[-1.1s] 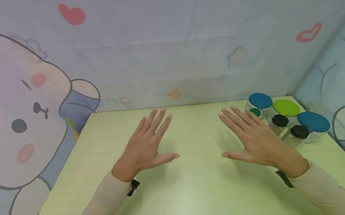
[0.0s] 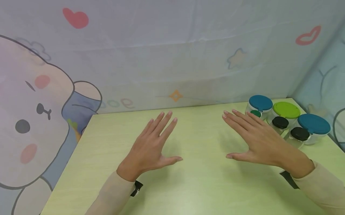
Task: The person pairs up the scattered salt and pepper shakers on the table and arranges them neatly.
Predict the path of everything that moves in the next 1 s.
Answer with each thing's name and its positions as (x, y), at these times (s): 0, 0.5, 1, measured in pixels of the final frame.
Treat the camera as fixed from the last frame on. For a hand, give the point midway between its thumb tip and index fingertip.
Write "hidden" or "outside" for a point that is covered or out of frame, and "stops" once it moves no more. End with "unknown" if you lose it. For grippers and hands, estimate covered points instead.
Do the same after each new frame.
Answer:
right hand: (221, 135) (225, 133) (231, 131)

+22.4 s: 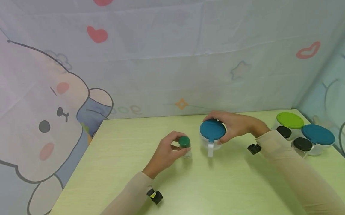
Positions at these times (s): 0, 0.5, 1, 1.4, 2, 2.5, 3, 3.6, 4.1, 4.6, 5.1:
small green-capped shaker: (185, 146) (181, 148) (178, 149) (176, 152) (173, 153) (170, 155) (166, 157) (162, 158) (160, 160) (159, 161) hidden
blue-lidded seasoning jar with handle: (212, 134) (208, 137) (204, 139) (201, 141) (197, 143) (192, 146) (187, 148) (181, 151) (178, 152) (176, 153) (174, 154)
left hand: (186, 142) (182, 143) (179, 143) (177, 145) (174, 147) (171, 149) (167, 151) (163, 151) (162, 152) (160, 154) unknown
right hand: (206, 131) (202, 133) (198, 135) (195, 137) (192, 139) (188, 141) (183, 144) (178, 146) (175, 148) (173, 149) (171, 150)

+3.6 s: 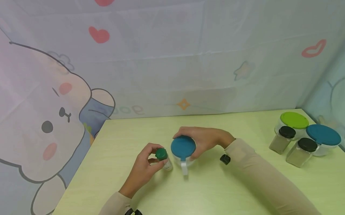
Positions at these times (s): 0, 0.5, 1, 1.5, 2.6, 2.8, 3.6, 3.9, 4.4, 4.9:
small green-capped shaker: (164, 159) (162, 160) (161, 162) hidden (157, 164) (156, 164) (155, 165) stops
blue-lidded seasoning jar with handle: (183, 151) (180, 152) (178, 154) (176, 155) (172, 155) (171, 155) (168, 155) (168, 155) stops
right hand: (180, 147) (177, 148) (174, 149) (173, 150) (168, 150) (167, 151) (165, 151) (164, 151) stops

